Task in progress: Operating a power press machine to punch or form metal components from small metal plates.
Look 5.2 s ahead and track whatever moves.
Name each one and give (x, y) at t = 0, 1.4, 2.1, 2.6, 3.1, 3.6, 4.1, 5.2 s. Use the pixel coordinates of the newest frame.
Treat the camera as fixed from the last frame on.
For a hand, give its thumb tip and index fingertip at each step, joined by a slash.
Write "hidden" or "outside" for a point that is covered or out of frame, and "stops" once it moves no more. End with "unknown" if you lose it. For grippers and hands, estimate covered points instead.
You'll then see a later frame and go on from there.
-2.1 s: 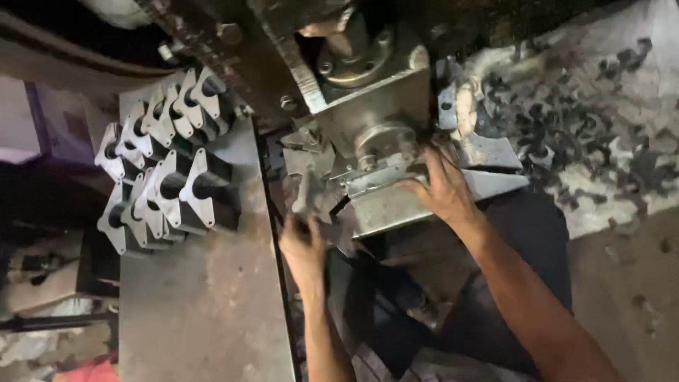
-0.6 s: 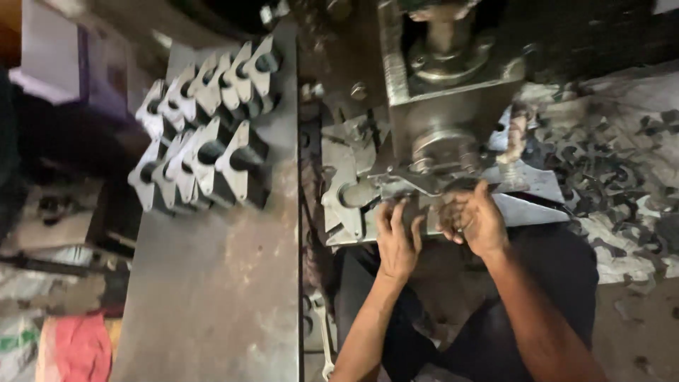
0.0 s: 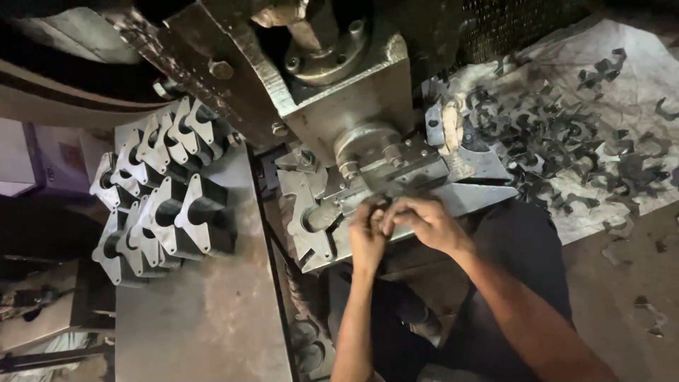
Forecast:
notched metal plate: (388, 186) (408, 164) hidden hidden hidden hidden hidden hidden
notched metal plate: (301, 220) (356, 225) (360, 197) (358, 199) (381, 203) (386, 191) (390, 173) hidden
notched metal plate: hidden (298, 225) (298, 225) (298, 225) (298, 225) (298, 225) (296, 215) (359, 203)
left hand: (375, 211)/(379, 203) (349, 235)/(342, 243) (356, 193)/(357, 208) (366, 238)/(364, 239) (377, 214)/(366, 196) (377, 221)/(377, 206) (305, 228)/(286, 222) (360, 206)/(357, 217)
right hand: (396, 218)/(391, 222) (414, 175)/(406, 165) (378, 203)/(376, 215) (378, 206)/(374, 213) (398, 192)/(393, 204) (389, 218)/(385, 221) (390, 202)/(385, 199) (476, 133)/(446, 140)

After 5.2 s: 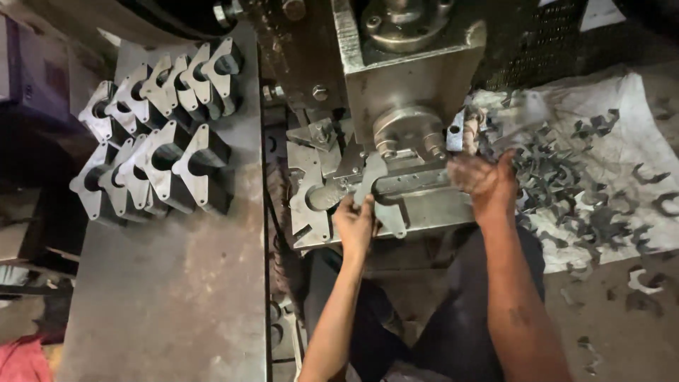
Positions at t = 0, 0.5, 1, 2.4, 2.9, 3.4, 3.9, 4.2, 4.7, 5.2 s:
notched metal plate: (369, 194) (368, 190) (389, 212) (411, 171) (425, 169) hidden hidden hidden hidden hidden
notched metal plate: (302, 202) (302, 202) (302, 202) (307, 194) (301, 197) (372, 197) (365, 191) (364, 194) (391, 203) (403, 174)
left hand: (371, 196)/(366, 207) (363, 183)/(359, 197) (382, 221)/(367, 203) (305, 208)/(284, 196) (303, 203)/(289, 207) (365, 192)/(362, 202) (356, 200)/(354, 205) (360, 227)/(358, 230) (381, 206)/(383, 183) (378, 209)/(387, 201)
right hand: (503, 150)/(472, 150) (385, 204)/(380, 212) (417, 198)/(397, 215) (399, 200)/(397, 197) (425, 178)/(427, 164) (437, 183)/(421, 202) (383, 200)/(377, 204) (381, 202)/(375, 210) (415, 189)/(401, 198) (399, 206)/(395, 207)

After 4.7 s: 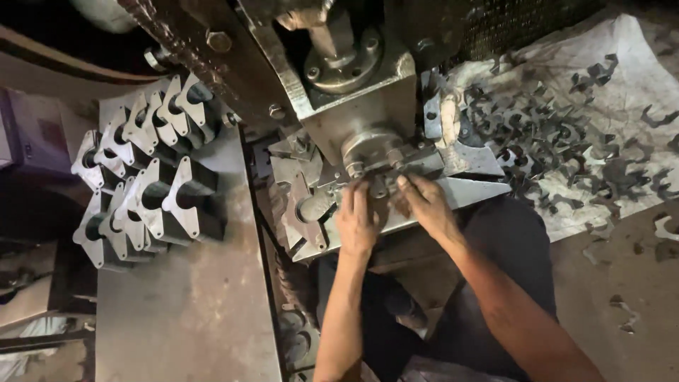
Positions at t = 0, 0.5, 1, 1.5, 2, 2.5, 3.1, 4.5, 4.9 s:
notched metal plate: (380, 199) (384, 169) (396, 164) (406, 161) hidden hidden hidden hidden hidden
rusty notched metal plate: (295, 214) (295, 214) (295, 214) (298, 203) (355, 220) (360, 190) (356, 193) (390, 168) (398, 157)
left hand: (370, 204)/(367, 182) (369, 207)/(376, 197) (330, 219)/(327, 210) (293, 209)/(286, 223) (342, 221)/(338, 225) (350, 177)/(350, 183) (347, 216)/(349, 220) (370, 205)/(379, 201) (332, 218)/(330, 214)
right hand: (401, 182)/(390, 192) (386, 202)/(383, 204) (392, 193)/(387, 189) (382, 189)/(391, 162) (442, 153)/(435, 153) (376, 202)/(371, 210) (370, 202)/(370, 212) (385, 195)/(381, 200) (392, 192)/(385, 190)

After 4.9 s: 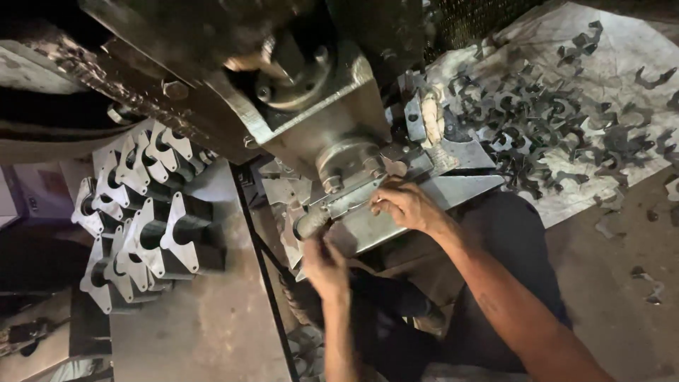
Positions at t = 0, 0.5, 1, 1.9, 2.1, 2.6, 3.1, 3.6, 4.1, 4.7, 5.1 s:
rusty notched metal plate: (292, 235) (291, 228) (357, 211) (350, 213) (361, 220) (352, 205) (379, 174) (379, 174) (389, 165) hidden hidden
rusty notched metal plate: hidden hidden (290, 236) (290, 236) (290, 236) (290, 236) (290, 236) (288, 225) (339, 240) (351, 213) (352, 213)
left hand: (327, 239)/(324, 235) (290, 233)/(280, 246) (345, 214)/(345, 221) (349, 240)/(346, 242) (356, 241)/(343, 236) (336, 207)/(336, 206) (353, 234)/(353, 231) (292, 237)/(278, 252) (322, 244)/(323, 253) (340, 200)/(342, 212) (347, 237)/(347, 242)
right hand: (381, 205)/(374, 204) (397, 175)/(392, 162) (418, 163)/(408, 178) (361, 208)/(358, 217) (371, 190)/(360, 230) (395, 181)/(369, 182) (387, 206)/(373, 205) (386, 205)/(371, 203) (404, 175)/(394, 163) (368, 218)/(363, 232) (365, 215)/(365, 226)

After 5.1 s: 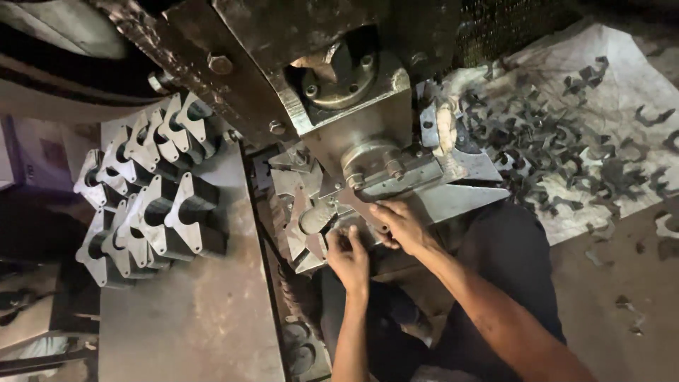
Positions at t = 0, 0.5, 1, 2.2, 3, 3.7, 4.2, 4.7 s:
rusty notched metal plate: (361, 206) (375, 205) (396, 179) (400, 163) hidden hidden hidden hidden
rusty notched metal plate: (298, 226) (298, 226) (298, 226) (326, 229) (357, 201) (374, 206) (391, 178) (393, 181)
left hand: (353, 229)/(352, 235) (369, 215)/(363, 194) (373, 218)/(378, 206) (314, 239)/(316, 246) (349, 196)/(347, 212) (369, 218)/(364, 198) (364, 222)/(370, 209) (349, 230)/(355, 228)
right hand: (373, 210)/(372, 221) (402, 183)/(392, 182) (385, 206)/(381, 207) (405, 179)/(404, 161) (373, 209)/(370, 218) (398, 185)/(386, 187) (382, 218)/(372, 212) (385, 217)/(379, 215)

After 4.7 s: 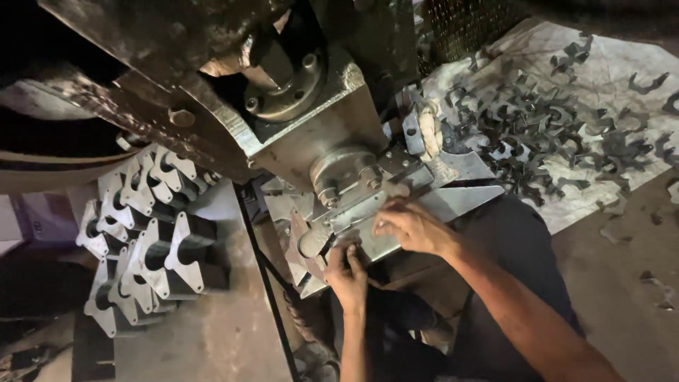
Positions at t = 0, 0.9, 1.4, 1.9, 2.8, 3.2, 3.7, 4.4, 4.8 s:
rusty notched metal plate: (386, 193) (388, 180) (388, 180) (390, 174) hidden hidden hidden hidden hidden
rusty notched metal plate: (297, 246) (299, 235) (294, 239) (337, 256) (347, 221) (351, 227) (369, 223) (389, 181) (389, 181)
notched metal plate: hidden hidden hidden (297, 251) (297, 251) (297, 251) (297, 251) (297, 251) (283, 237)
left hand: (350, 246)/(356, 244) (302, 251)/(281, 247) (295, 247)/(287, 266) (322, 262)/(324, 270) (339, 232)/(340, 234) (356, 251)/(350, 249) (347, 225)/(346, 211) (353, 246)/(354, 239) (299, 252)/(277, 258)
right hand: (383, 230)/(378, 229) (385, 217)/(380, 218) (385, 213)/(371, 209) (409, 183)/(400, 179) (370, 227)/(368, 235) (368, 226)/(368, 232) (399, 191)/(387, 192) (379, 222)/(376, 218) (383, 220)/(376, 220)

